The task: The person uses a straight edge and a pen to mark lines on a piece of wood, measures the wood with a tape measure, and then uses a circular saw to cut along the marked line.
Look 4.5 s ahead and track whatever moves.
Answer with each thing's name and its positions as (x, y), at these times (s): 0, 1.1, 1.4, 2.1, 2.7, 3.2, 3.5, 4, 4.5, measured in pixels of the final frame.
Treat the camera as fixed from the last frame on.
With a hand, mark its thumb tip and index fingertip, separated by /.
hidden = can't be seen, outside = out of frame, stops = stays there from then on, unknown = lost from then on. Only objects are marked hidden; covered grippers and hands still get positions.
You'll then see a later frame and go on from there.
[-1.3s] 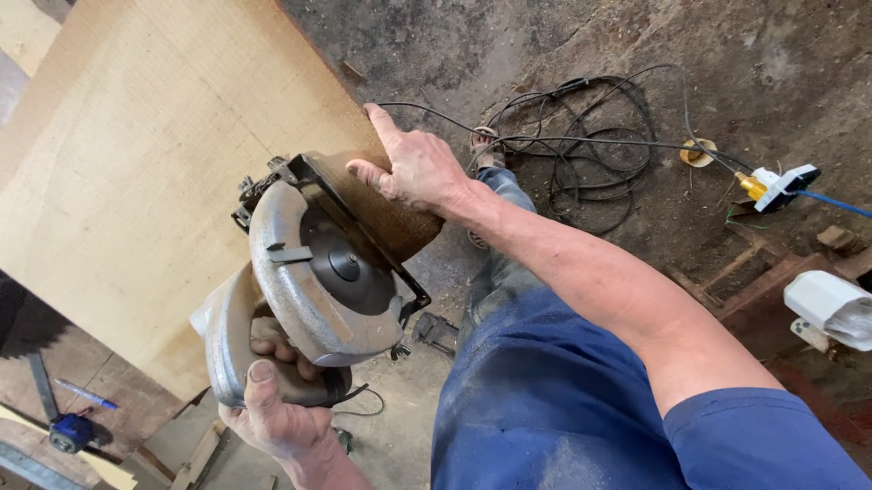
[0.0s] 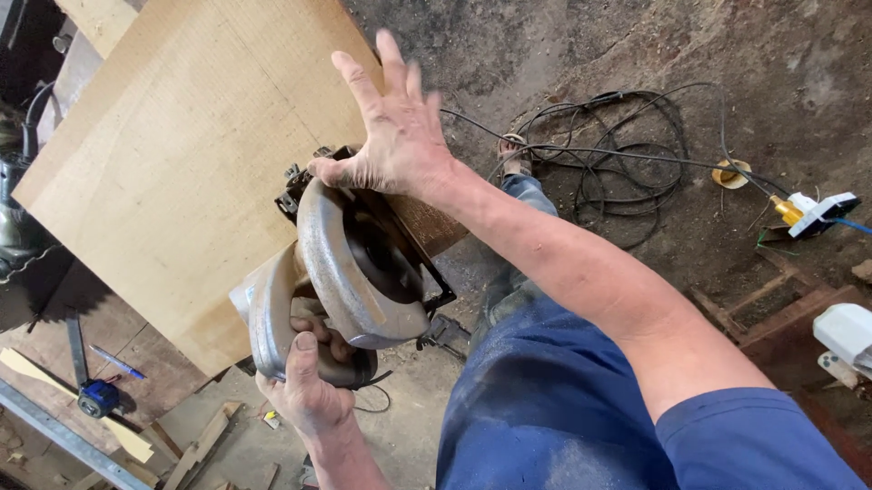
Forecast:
silver circular saw: (334, 275) (324, 260) (321, 256) (306, 243) (303, 233) (298, 222) (291, 216) (274, 210) (261, 203)
left hand: (309, 335)/(311, 328) (293, 327)/(300, 319) (289, 323)/(296, 315) (277, 311)/(279, 301) (270, 301)/(281, 296) (262, 292)/(273, 285) (255, 287)/(268, 281) (248, 274)/(252, 262) (239, 267)/(247, 258)
right hand: (313, 176)/(335, 51) (304, 164)/(359, 93) (306, 159)/(364, 103) (331, 62)/(367, 19) (329, 54)/(364, 41) (331, 57)/(368, 43) (331, 57)/(369, 40) (323, 50)/(363, 46) (324, 51)/(370, 29)

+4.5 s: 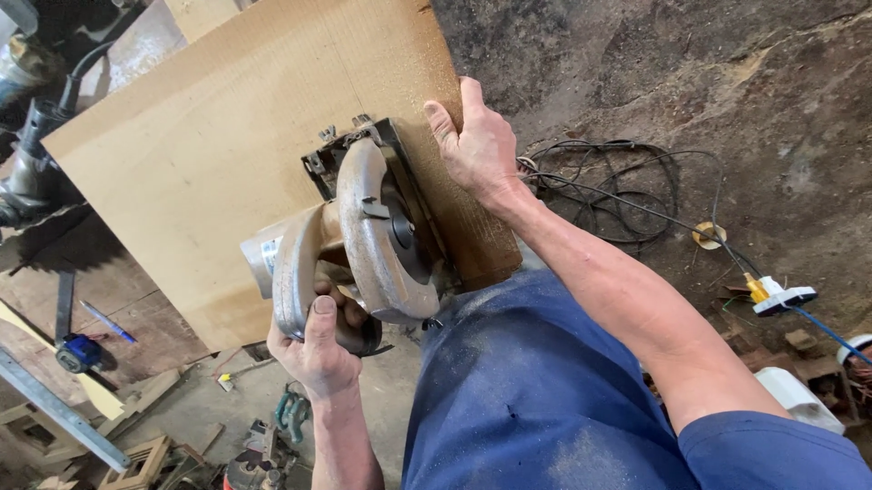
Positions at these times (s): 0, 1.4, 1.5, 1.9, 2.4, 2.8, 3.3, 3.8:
silver circular saw: (349, 238) (329, 205) (329, 202) (324, 193) (320, 185) (312, 175) (305, 164) (300, 151)
left hand: (327, 299)/(325, 285) (303, 264)/(300, 254) (298, 260)/(297, 251) (289, 249)/(289, 247) (282, 238)/(284, 240) (273, 222)/(278, 229) (266, 210)/(270, 220) (263, 197)/(268, 210)

